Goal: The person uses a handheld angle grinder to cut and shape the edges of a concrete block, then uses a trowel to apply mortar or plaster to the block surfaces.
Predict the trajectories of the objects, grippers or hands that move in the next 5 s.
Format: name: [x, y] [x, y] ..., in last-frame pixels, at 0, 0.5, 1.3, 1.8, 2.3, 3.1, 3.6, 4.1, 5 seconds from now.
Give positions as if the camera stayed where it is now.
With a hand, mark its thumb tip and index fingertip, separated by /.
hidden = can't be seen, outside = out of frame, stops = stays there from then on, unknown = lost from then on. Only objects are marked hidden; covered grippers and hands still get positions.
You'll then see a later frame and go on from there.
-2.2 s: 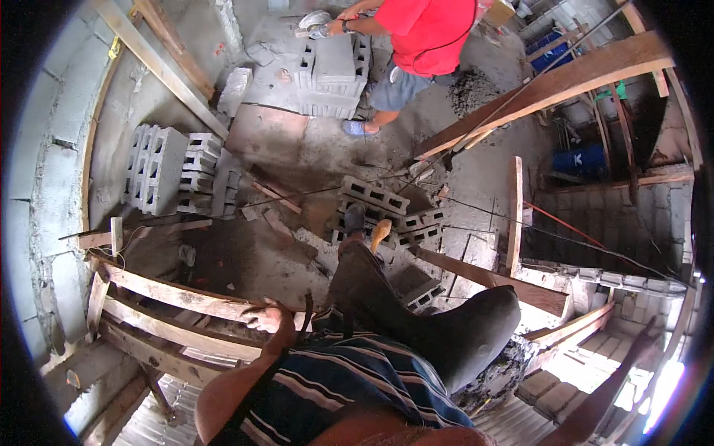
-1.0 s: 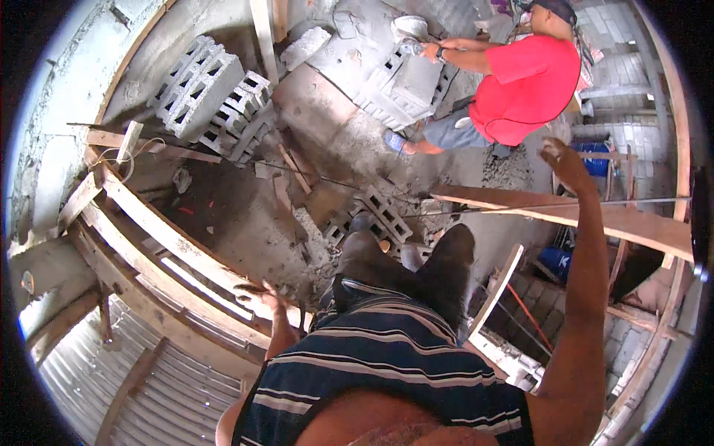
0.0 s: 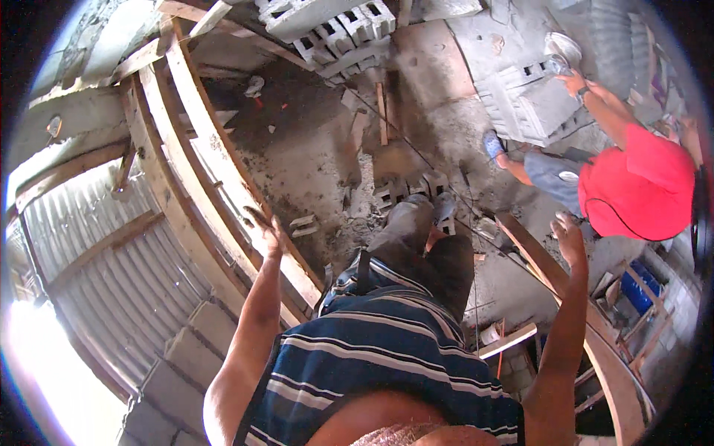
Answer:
red and grey angle grinder: [562, 70] [562, 70] [562, 70] [562, 70] [574, 88] [580, 84] [567, 73] [564, 83] [569, 88]
left hand: [274, 212]/[245, 205] [272, 210]/[242, 201] [272, 195]/[247, 186] [284, 183]/[261, 173] [387, 161]/[374, 140] [464, 83]/[457, 76] [576, 81]/[575, 77] [578, 96]/[572, 86] [575, 76]/[571, 75]
right hand: [553, 220]/[556, 212] [529, 250]/[533, 244] [508, 156]/[513, 155] [583, 96]/[588, 100] [578, 95]/[583, 98] [581, 98]/[591, 91] [565, 91]/[577, 87] [567, 105]/[570, 95] [576, 101]/[571, 99]

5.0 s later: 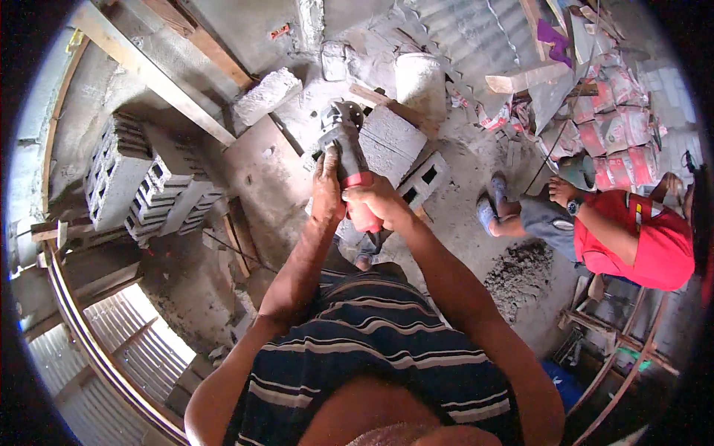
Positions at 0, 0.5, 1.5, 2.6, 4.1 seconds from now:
red and grey angle grinder: [350, 162] [349, 169] [374, 164] [378, 152] [395, 154]
left hand: [330, 146]/[340, 141] [325, 155]/[340, 152] [379, 154]/[385, 155] [385, 145]/[384, 145] [398, 146]/[400, 147]
right hand: [346, 190]/[346, 187] [346, 195]/[348, 193] [393, 186]/[397, 166] [394, 171]/[398, 150] [416, 170]/[422, 159]

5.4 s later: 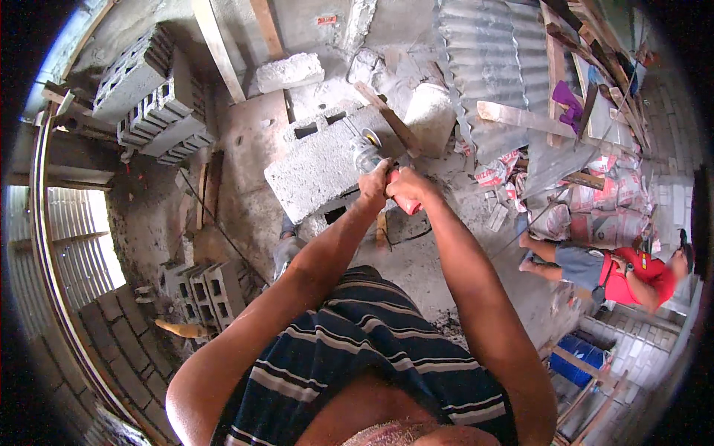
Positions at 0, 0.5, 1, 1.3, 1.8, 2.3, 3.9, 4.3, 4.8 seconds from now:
red and grey angle grinder: [379, 169] [392, 179] [390, 183] [384, 185] [392, 188] [396, 189] [337, 159] [349, 155] [355, 154]
left hand: [393, 181]/[389, 157] [402, 168]/[403, 178] [409, 182]/[402, 183] [397, 183]/[392, 182] [405, 186]/[404, 186] [411, 202]/[409, 183] [348, 158]/[346, 147] [352, 157]/[353, 149] [370, 164]/[363, 145]
right hand: [392, 190]/[400, 184] [404, 203]/[413, 190] [400, 205]/[409, 190] [396, 209]/[404, 192] [403, 210]/[409, 198] [405, 214]/[414, 201] [345, 183]/[355, 172] [351, 176]/[362, 166] [361, 174]/[371, 167]

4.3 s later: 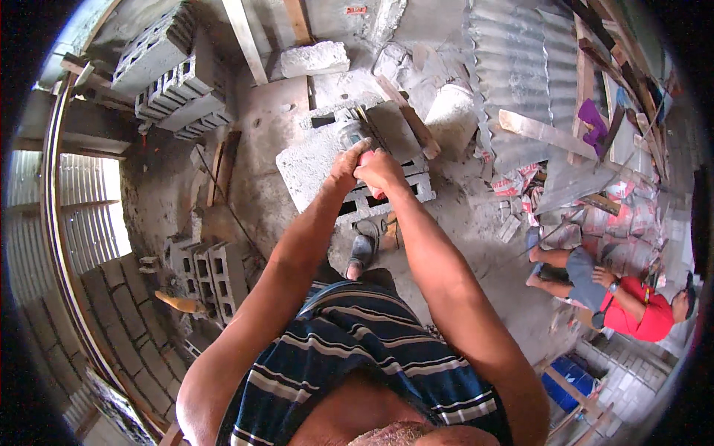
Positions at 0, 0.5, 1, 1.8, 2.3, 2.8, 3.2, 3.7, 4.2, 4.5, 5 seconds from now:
red and grey angle grinder: [360, 148] [367, 148] [368, 146] [374, 158] [377, 164] [377, 169] [383, 174] [385, 182] [389, 189] [389, 193] [395, 198]
left hand: [364, 150]/[366, 142] [381, 159]/[376, 139] [381, 156]/[377, 140] [385, 151]/[382, 152] [387, 173]/[384, 154] [394, 183]/[392, 159] [397, 173]/[393, 167] [396, 176]/[397, 182] [399, 181]/[399, 187] [401, 187]/[399, 190] [405, 200]/[407, 191]
right hand: [360, 170]/[373, 161] [371, 169]/[382, 163] [372, 171]/[382, 163] [377, 178]/[388, 174] [380, 187]/[393, 176] [386, 194]/[398, 183] [389, 200]/[401, 185] [392, 207]/[404, 194] [394, 214]/[407, 196] [395, 219]/[408, 201] [401, 223]/[413, 206]

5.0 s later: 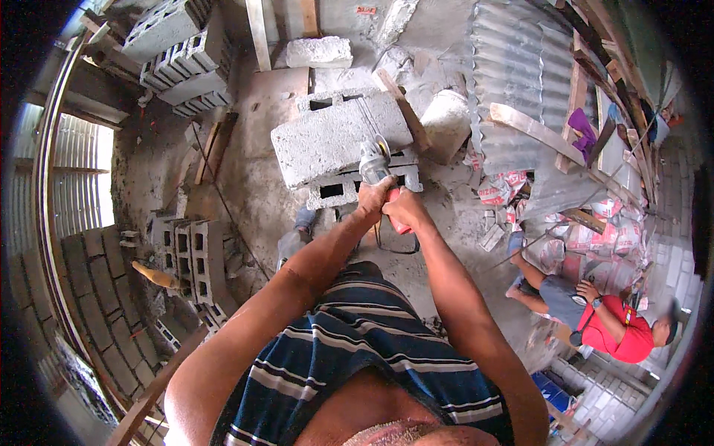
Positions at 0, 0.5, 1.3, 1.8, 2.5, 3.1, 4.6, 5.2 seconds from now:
red and grey angle grinder: [382, 182] [383, 186] [412, 186] [385, 195] [384, 185] [393, 197] [368, 170] [337, 157]
left hand: [391, 185]/[394, 176] [396, 182]/[392, 186] [401, 171]/[418, 178] [393, 186]/[392, 186] [390, 177]/[389, 177] [399, 187]/[399, 186] [378, 170]/[374, 170] [341, 163]/[352, 169]
right hand: [386, 206]/[399, 192] [388, 211]/[399, 199] [402, 213]/[406, 207] [385, 222]/[402, 210] [387, 211]/[400, 199] [394, 222]/[409, 212] [369, 197]/[375, 191] [316, 184]/[335, 183]

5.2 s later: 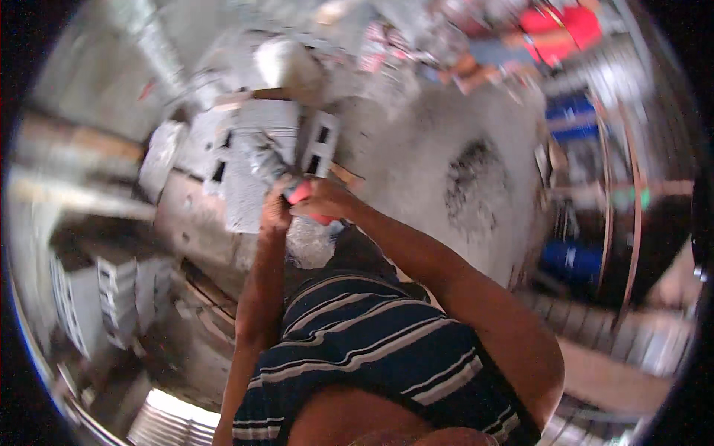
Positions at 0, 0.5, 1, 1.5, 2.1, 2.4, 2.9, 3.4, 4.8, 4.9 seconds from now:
red and grey angle grinder: [281, 178] [341, 191] [382, 246] [366, 287] [357, 190] [341, 160] [339, 157] [319, 138] [320, 127] [319, 124]
grey concrete block with scored lines: [260, 166] [260, 166] [260, 166] [260, 166] [264, 166] [260, 172] [267, 171] [254, 192] [265, 184] [265, 184]
left hand: [288, 177]/[297, 171] [333, 188]/[341, 186] [345, 223]/[348, 222] [307, 218]/[314, 212] [232, 184]/[219, 175] [238, 196]/[221, 192] [237, 188]/[236, 200] [232, 217]/[235, 228] [222, 264]/[221, 268] [219, 277]/[218, 283]
right hand: [298, 209]/[304, 192] [338, 230]/[347, 212] [354, 265]/[364, 263] [345, 295]/[352, 294] [344, 206]/[356, 204] [326, 176]/[334, 171] [329, 172]/[333, 168] [313, 161]/[331, 150] [326, 150]/[336, 140] [314, 154]/[327, 137]

